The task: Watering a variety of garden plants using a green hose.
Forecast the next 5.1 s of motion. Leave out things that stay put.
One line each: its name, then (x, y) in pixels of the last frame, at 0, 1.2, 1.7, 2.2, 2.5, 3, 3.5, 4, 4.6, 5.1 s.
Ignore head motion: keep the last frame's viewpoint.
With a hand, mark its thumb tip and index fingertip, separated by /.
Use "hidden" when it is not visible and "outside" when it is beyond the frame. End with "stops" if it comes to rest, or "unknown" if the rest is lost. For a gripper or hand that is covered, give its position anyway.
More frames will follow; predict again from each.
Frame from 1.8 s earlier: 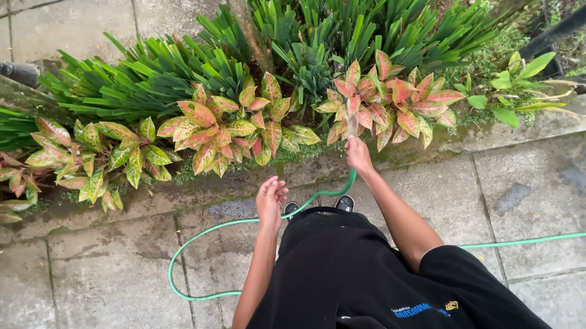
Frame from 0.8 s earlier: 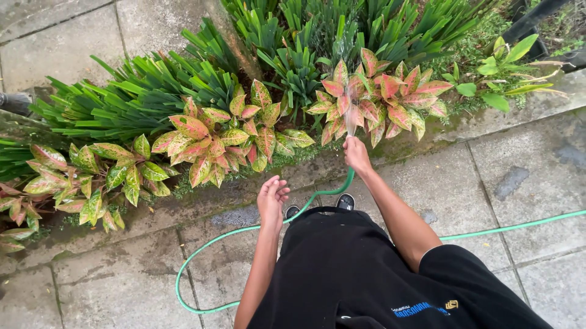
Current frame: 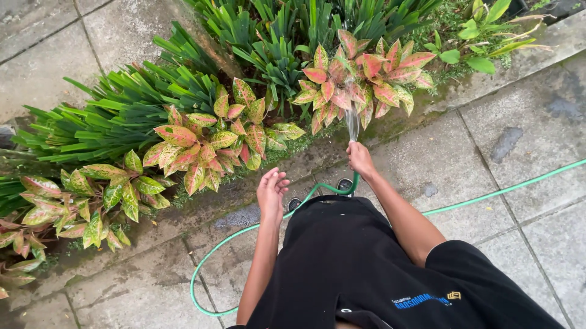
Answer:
green garden hose: (342, 193) (292, 169) (292, 180) (288, 176) (284, 177) (279, 176) (278, 179) (280, 175) (290, 165) (312, 175)
left hand: (274, 174)/(276, 169) (231, 185)/(230, 180) (226, 205)/(225, 201) (220, 200)/(218, 196) (217, 197)/(215, 193) (210, 196)/(208, 191) (213, 196)/(211, 192) (217, 192)/(215, 188) (232, 183)/(230, 178) (251, 189)/(249, 184)
right hand: (351, 141)/(348, 151) (257, 145)/(265, 152) (240, 145)/(248, 151) (235, 143)/(243, 149) (233, 146)/(242, 152) (227, 146)/(236, 152) (224, 147)/(233, 153) (232, 142)/(240, 149) (248, 143)/(257, 149) (273, 146)/(280, 153)

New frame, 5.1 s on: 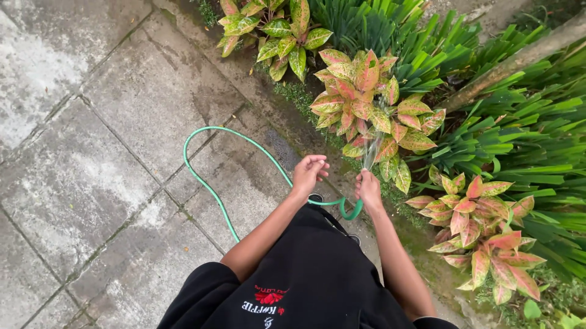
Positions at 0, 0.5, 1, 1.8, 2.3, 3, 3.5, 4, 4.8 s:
green garden hose: (346, 215) (343, 227) (340, 235) (330, 236) (331, 240) (331, 255) (338, 258) stops
left hand: (321, 161)/(324, 158) (321, 171)/(325, 168) (322, 175)/(326, 173) (312, 174)/(316, 172) (313, 178)/(317, 176) (322, 193)/(327, 191) (323, 199)/(328, 197) (330, 203)/(334, 202) (330, 203)/(335, 201)
right hand: (364, 169)/(358, 178) (366, 186)/(359, 194) (376, 200)/(367, 207) (380, 210)/(369, 214) (380, 216)/(369, 219) (383, 236)/(372, 239) (394, 239)/(382, 241) (394, 249)/(382, 251) (391, 249)/(380, 250)

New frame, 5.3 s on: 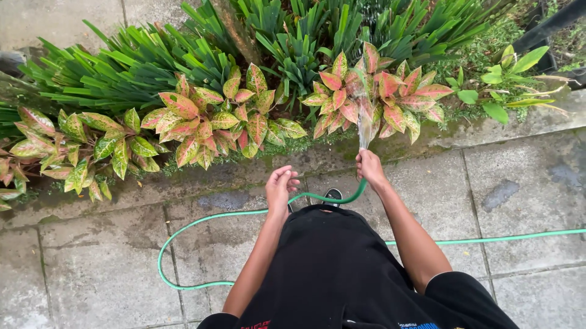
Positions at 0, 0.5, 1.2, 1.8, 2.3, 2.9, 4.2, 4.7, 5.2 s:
green garden hose: (346, 201) (345, 196) (315, 202) (322, 197) (362, 195) (395, 180) (409, 195) (406, 188) (396, 192)
left hand: (287, 172)/(290, 167) (288, 167)/(292, 163) (263, 166)/(266, 161) (264, 169)/(268, 164) (309, 157)/(312, 153) (344, 148)/(346, 144) (365, 161)/(367, 156) (361, 170)/(363, 164) (345, 179)/(347, 173)
right hand: (362, 149)/(358, 160) (366, 149)/(361, 159) (318, 160)/(316, 172) (346, 153)/(340, 163) (403, 154)/(394, 162) (440, 137)/(433, 144) (420, 148)/(414, 159) (418, 141)/(412, 151) (409, 143)/(403, 150)

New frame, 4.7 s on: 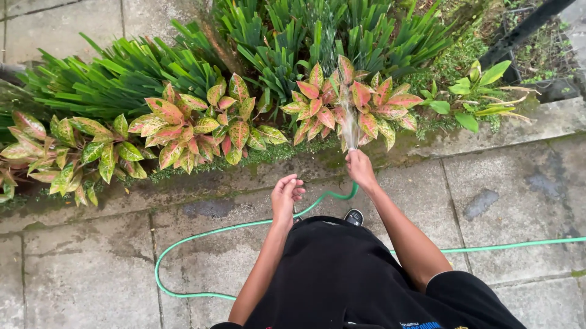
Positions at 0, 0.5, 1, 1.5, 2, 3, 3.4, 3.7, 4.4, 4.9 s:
green garden hose: (343, 197) (333, 202) (326, 196) (325, 200) (325, 199) (318, 198) (319, 197) (319, 200) stops
left hand: (292, 181)/(295, 176) (278, 191)/(281, 185) (270, 193)/(273, 187) (267, 189)/(270, 183) (267, 185)/(271, 180) (262, 184)/(265, 179) (262, 183)/(265, 178) (261, 182)/(265, 177) (253, 185)/(257, 179) (257, 183)/(260, 178)
right hand: (351, 151)/(347, 160) (341, 153)/(337, 160) (336, 143)/(332, 150) (329, 145)/(326, 154) (325, 149)/(323, 158) (314, 150)/(313, 160) (320, 149)/(318, 159) (312, 157)/(312, 167) (311, 161)/(310, 172) (329, 155)/(326, 163)

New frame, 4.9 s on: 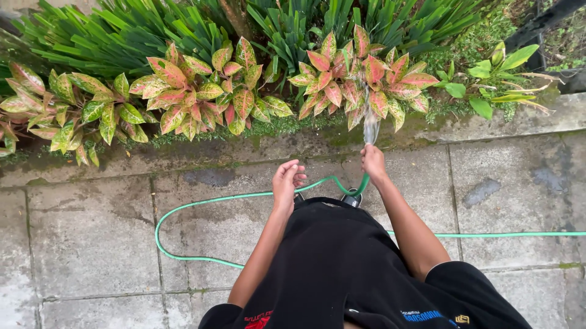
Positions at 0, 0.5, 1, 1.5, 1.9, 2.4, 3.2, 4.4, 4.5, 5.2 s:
green garden hose: (350, 193) (359, 195) (362, 203) (358, 204) (355, 203) (356, 200) (355, 194) (329, 192) (326, 191) (289, 179)
left hand: (294, 166)/(297, 161) (305, 163)/(309, 159) (318, 161)/(322, 156) (321, 158)/(324, 153) (321, 156)/(324, 152) (322, 157)/(325, 153) (318, 160)/(321, 156) (282, 164)/(286, 159) (280, 164)/(284, 159) (261, 171)/(265, 165)
right hand: (368, 144)/(362, 153) (394, 150)/(386, 157) (399, 161)/(391, 168) (396, 162)/(387, 169) (379, 164)/(372, 171) (372, 161)/(366, 170) (370, 150)/(363, 160) (323, 148)/(322, 159) (319, 148)/(318, 160) (285, 161)/(289, 170)

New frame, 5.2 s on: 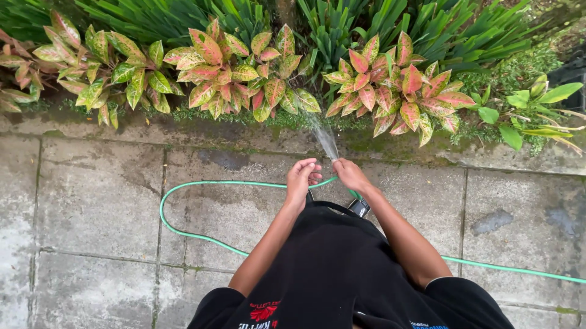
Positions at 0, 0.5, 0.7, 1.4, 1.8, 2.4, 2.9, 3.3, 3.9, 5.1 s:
green garden hose: (333, 179) (351, 186) (365, 193) (366, 212) (361, 206) (392, 213) (455, 207) (460, 204) (454, 204) (448, 207)
left hand: (311, 165)/(315, 160) (312, 165)/(316, 160) (322, 160)/(326, 155) (339, 155)/(343, 152) (339, 148)/(344, 146) (372, 157)/(376, 154) (408, 186)/(412, 183) (407, 192)/(410, 188) (411, 188)/(415, 184) (408, 186)/(411, 182)
right hand: (335, 160)/(335, 170) (349, 157)/(348, 167) (373, 157)/(369, 167) (415, 185)/(406, 187) (420, 192)/(410, 193) (439, 184)/(427, 189) (514, 162)/(496, 168) (514, 156)/(499, 162) (500, 155)/(485, 163) (482, 159)/(470, 166)

